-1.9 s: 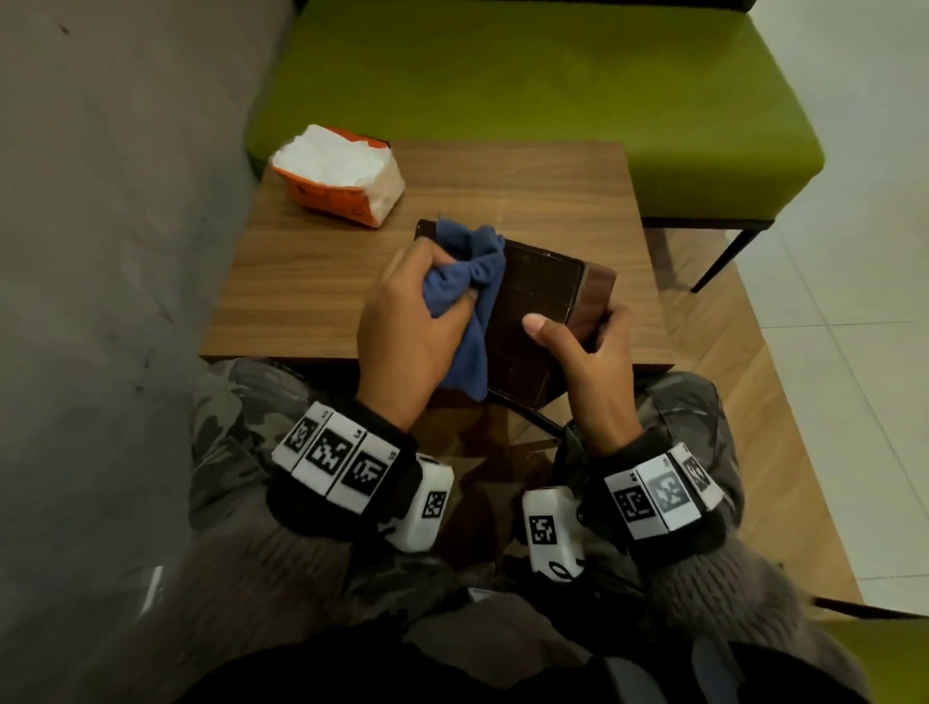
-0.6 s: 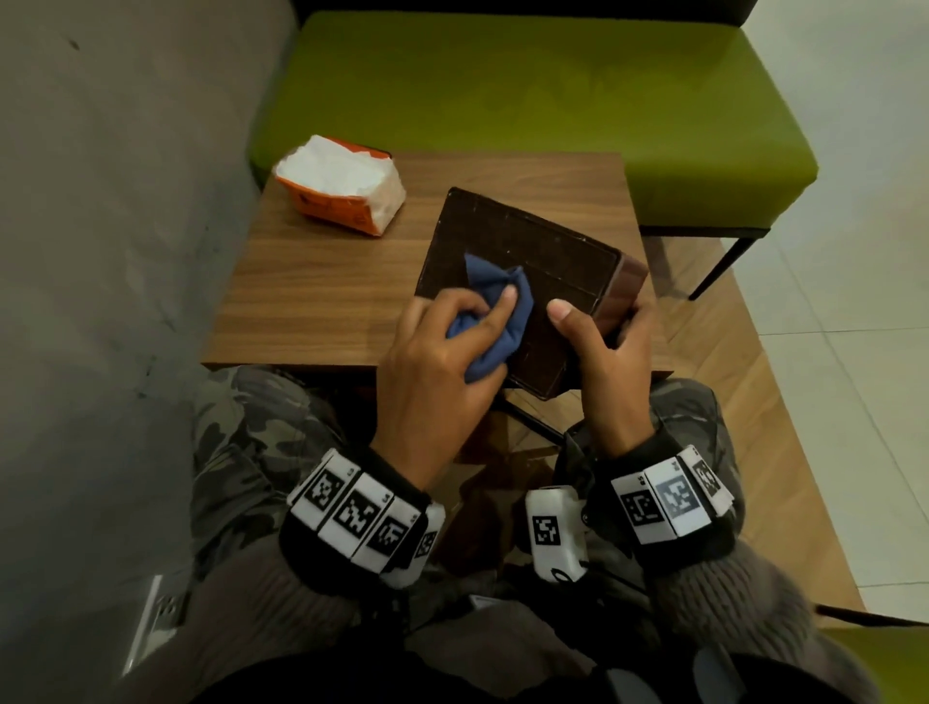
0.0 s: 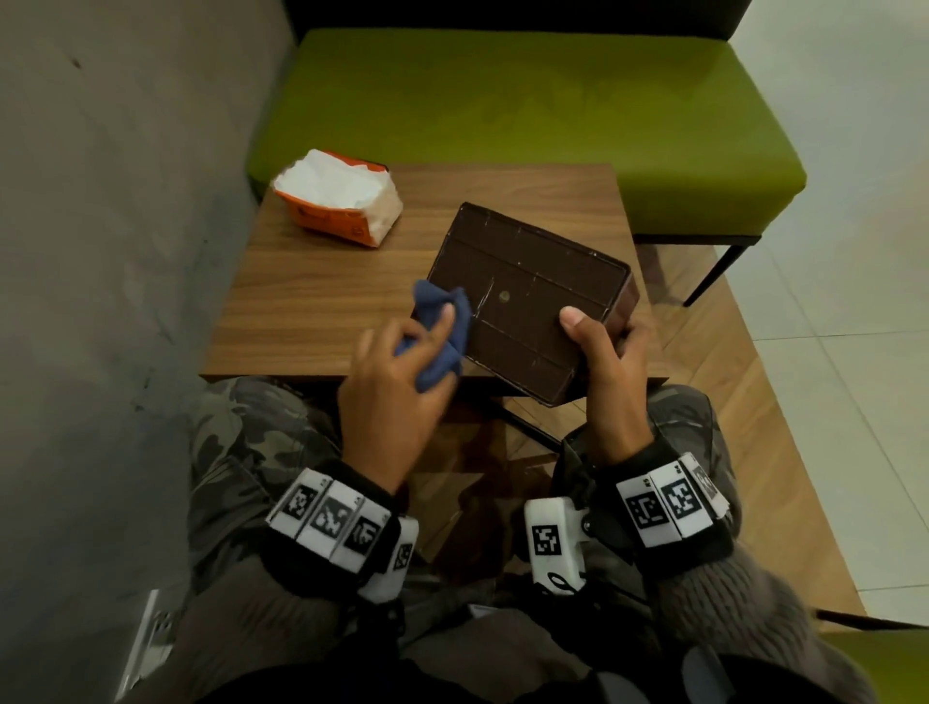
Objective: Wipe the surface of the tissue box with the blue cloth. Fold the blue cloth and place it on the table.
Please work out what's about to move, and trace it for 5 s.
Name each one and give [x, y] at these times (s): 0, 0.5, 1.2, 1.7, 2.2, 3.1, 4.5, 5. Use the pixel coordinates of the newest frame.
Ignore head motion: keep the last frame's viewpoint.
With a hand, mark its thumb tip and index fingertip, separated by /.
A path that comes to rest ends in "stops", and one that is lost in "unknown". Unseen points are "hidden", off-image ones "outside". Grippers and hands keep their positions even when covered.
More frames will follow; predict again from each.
blue cloth: [441, 331] [450, 317] [455, 352] [451, 338] [397, 286] [498, 311] [393, 341] [416, 340]
brown tissue box: [534, 302] [534, 301] [522, 321] [522, 326] [502, 338] [536, 269] [535, 302] [545, 277]
brown tissue box lid: [523, 300] [526, 300] [511, 322] [509, 328] [468, 343] [521, 260] [537, 285] [546, 269]
left hand: [450, 371]/[454, 310] [459, 355]/[468, 292] [458, 387]/[471, 335] [452, 371]/[463, 316] [404, 255]/[397, 239] [511, 354]/[499, 300] [385, 314]/[369, 293] [433, 367]/[424, 308]
right hand: [564, 312]/[593, 301] [565, 318]/[596, 298] [556, 321]/[583, 305] [552, 332]/[580, 313] [497, 357]/[556, 310] [538, 307]/[584, 314] [585, 260]/[583, 281] [461, 316]/[459, 315]

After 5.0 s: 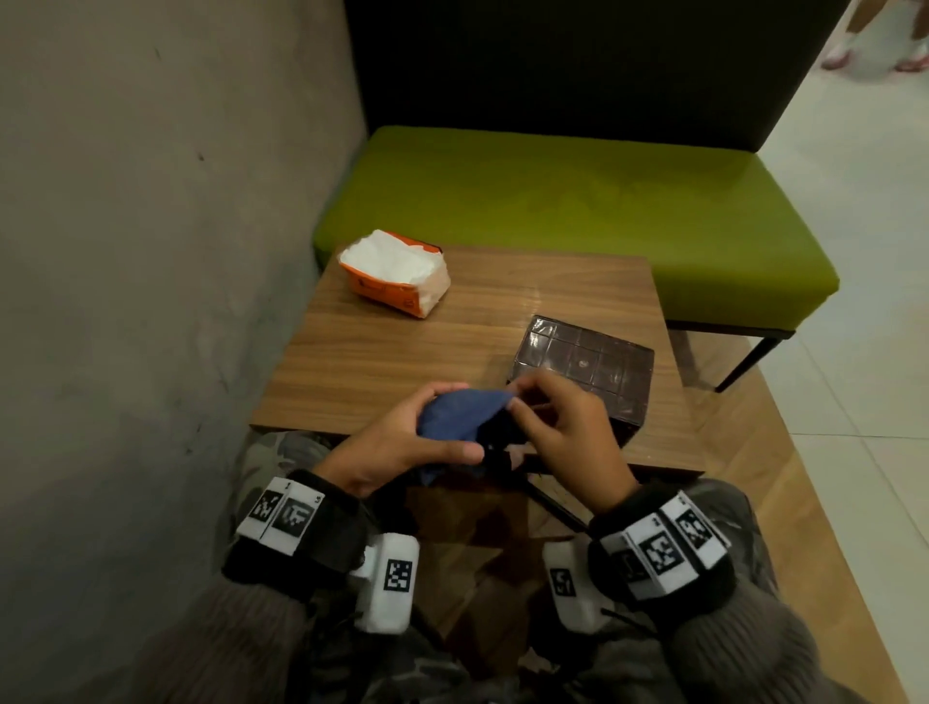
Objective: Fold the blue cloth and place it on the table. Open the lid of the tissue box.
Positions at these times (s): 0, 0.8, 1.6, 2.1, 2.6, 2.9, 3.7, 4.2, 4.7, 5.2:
blue cloth: [464, 418] [547, 393] [494, 452] [454, 415] [350, 393] [362, 290] [376, 383] stops
brown tissue box: [586, 376] [586, 376] [586, 376] [586, 376] [586, 376] [586, 376] [586, 376] [586, 376] [545, 358] [545, 370]
brown tissue box lid: [585, 366] [585, 366] [585, 366] [585, 366] [585, 366] [585, 366] [585, 366] [585, 366] [543, 343] [541, 363]
left hand: [482, 448]/[471, 386] [464, 421]/[446, 432] [529, 398]/[535, 391] [457, 390]/[472, 375] [319, 308]/[333, 303] [296, 276]/[307, 259] [298, 390]/[319, 385] [301, 368]/[303, 358] [489, 407]/[495, 322] [516, 423]/[521, 321]
right hand: [508, 399]/[506, 397] [652, 290]/[645, 298] [531, 402]/[536, 393] [508, 417]/[508, 361] [429, 411]/[442, 399] [423, 317]/[438, 311] [407, 394]/[411, 390] [415, 375]/[416, 370] [521, 395]/[557, 313] [548, 424]/[561, 331]

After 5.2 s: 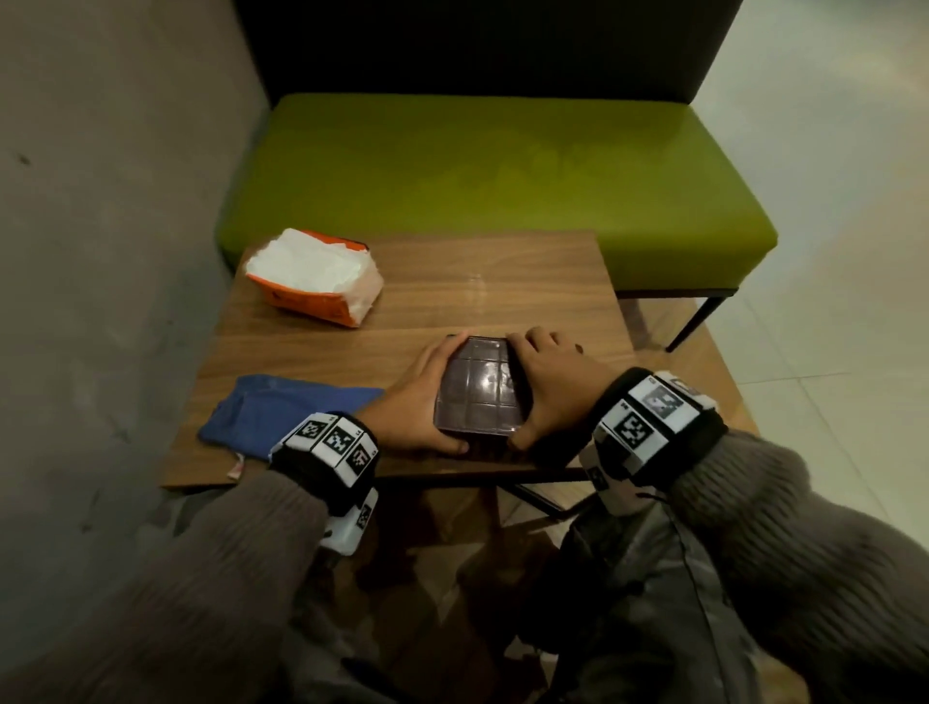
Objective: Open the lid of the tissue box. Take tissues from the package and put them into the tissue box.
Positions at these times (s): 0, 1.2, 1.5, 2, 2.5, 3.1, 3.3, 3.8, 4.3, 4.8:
brown tissue box: [496, 395] [492, 388] [499, 371] [498, 346] stops
brown tissue box lid: [491, 385] [451, 310] [459, 297] stops
orange tissue package: [315, 277] [315, 277] [315, 277] [315, 277] [333, 281] [325, 286] [318, 283] stops
stack of white tissues: hidden hidden hidden hidden [339, 267] [333, 240] [298, 176] [481, 451] [482, 446] [508, 411]
left hand: [471, 447]/[465, 329] [417, 312]/[401, 298] [401, 282]/[394, 276] [309, 289]/[322, 269] [319, 286]/[330, 273] [312, 233]/[306, 224] [289, 182]/[278, 168] [444, 406]/[471, 397] [468, 393]/[462, 378] [460, 454]/[454, 407]
right hand: [507, 447]/[510, 335] [515, 440]/[510, 439] [520, 425]/[511, 422] [511, 404]/[507, 400] [510, 410]/[507, 399] [507, 400]/[503, 383] [495, 392]/[499, 355] [492, 397]/[470, 390] [493, 398]/[494, 385] [512, 418]/[531, 361]

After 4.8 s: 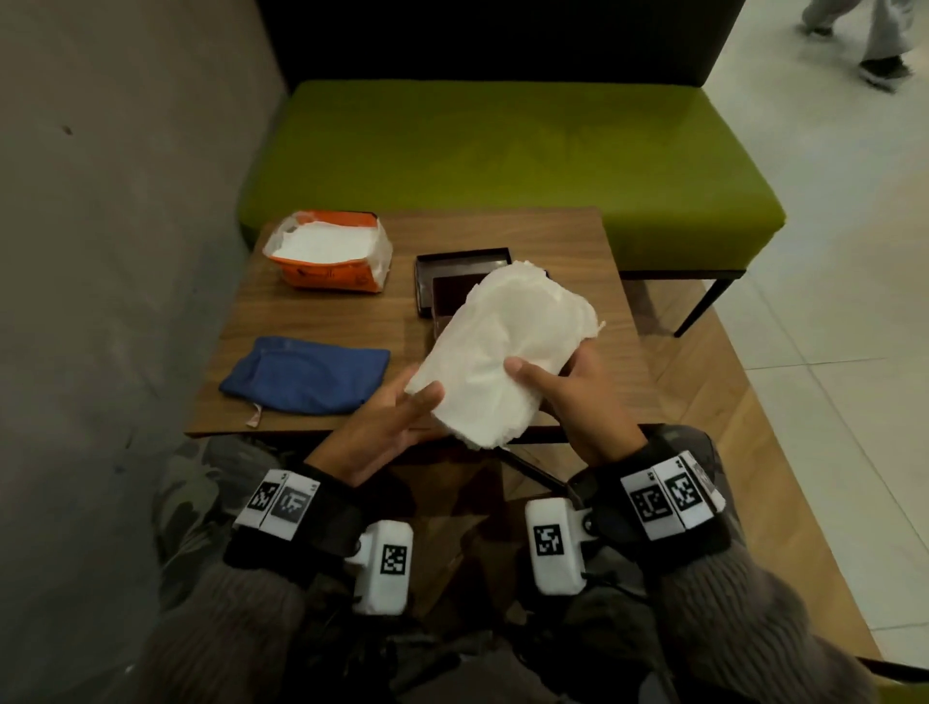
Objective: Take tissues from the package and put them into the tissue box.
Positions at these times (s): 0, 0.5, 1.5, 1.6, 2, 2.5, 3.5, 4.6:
stack of white tissues: [502, 353] [478, 403] [499, 296] [497, 309] [488, 320] [488, 320] [516, 306] [516, 306]
stack of white tissues: hidden hidden hidden hidden hidden hidden [353, 240] [395, 307]
left hand: [455, 380]/[454, 355] [467, 389]/[458, 356] [462, 294]/[451, 260] [462, 306]/[456, 271] [465, 309]/[468, 275] [419, 270]/[426, 272] [342, 248]/[334, 242] [352, 285]/[373, 294]
right hand: [507, 361]/[527, 313] [518, 340]/[505, 339] [548, 284]/[550, 231] [541, 298]/[536, 243] [527, 319]/[520, 289] [475, 339]/[480, 324] [491, 383]/[495, 335] [454, 329]/[483, 285]

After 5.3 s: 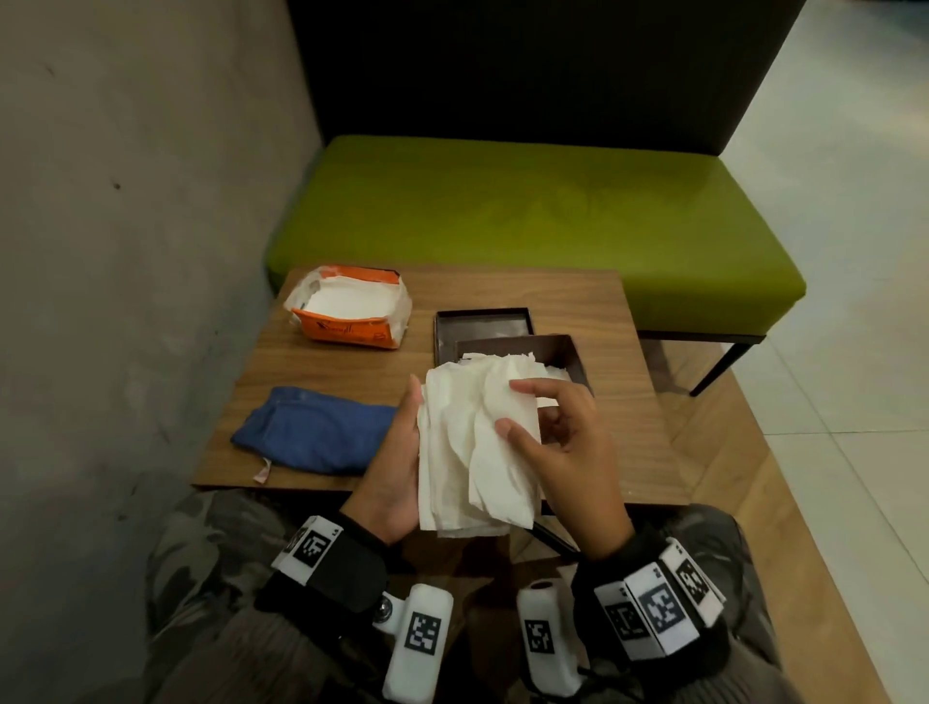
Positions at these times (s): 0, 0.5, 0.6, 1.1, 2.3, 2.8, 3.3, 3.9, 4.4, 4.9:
stack of white tissues: [478, 443] [486, 453] [484, 454] [484, 471] [480, 474] [490, 453] [530, 350] [522, 377] stops
left hand: [430, 381]/[484, 401] [483, 423]/[490, 408] [478, 422]/[484, 409] [494, 428]/[496, 423] [502, 486]/[501, 401] [449, 436]/[447, 408] [481, 364]/[448, 316] [494, 366]/[493, 344] [455, 345]/[461, 342] [347, 335]/[363, 312]
right hand: [500, 421]/[511, 387] [517, 414]/[528, 385] [520, 413]/[541, 374] [512, 417]/[526, 390] [490, 439]/[495, 413] [535, 415]/[534, 393] [570, 360]/[575, 331] [546, 379]/[555, 342] [499, 409]/[504, 389] [487, 441]/[479, 425]

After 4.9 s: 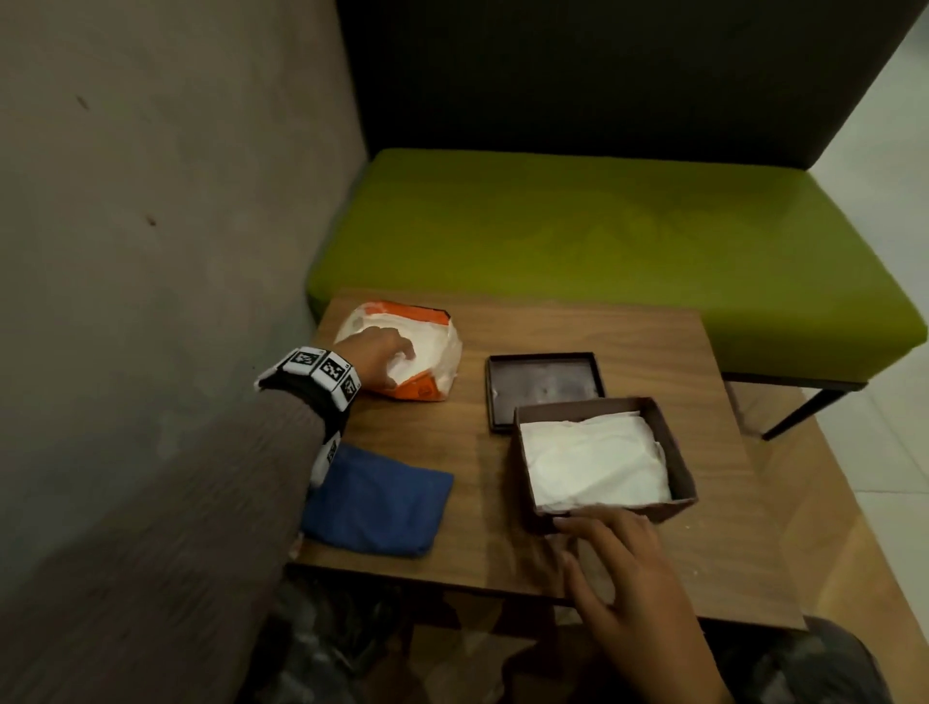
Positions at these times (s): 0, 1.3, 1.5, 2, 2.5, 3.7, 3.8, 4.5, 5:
orange tissue package: [406, 351] [423, 367] [423, 362] [420, 366] stops
stack of white tissues: hidden [416, 324] [415, 316] [442, 370] [575, 580] [576, 539] [575, 557] [598, 458] [591, 453]
left hand: [391, 381]/[409, 354] [422, 355]/[458, 351] [416, 342]/[471, 341] [412, 380]/[420, 345] [572, 536]/[569, 496] [510, 525]/[512, 492] [511, 520]/[518, 497] [537, 447]/[530, 415] [556, 437]/[538, 430]
right hand: [564, 555]/[551, 528] [567, 539]/[556, 523] [568, 538]/[557, 523] [585, 497]/[571, 462] [588, 530]/[570, 486] [691, 515]/[638, 476] [652, 520]/[606, 486] [658, 458]/[660, 417] [658, 452]/[660, 435]

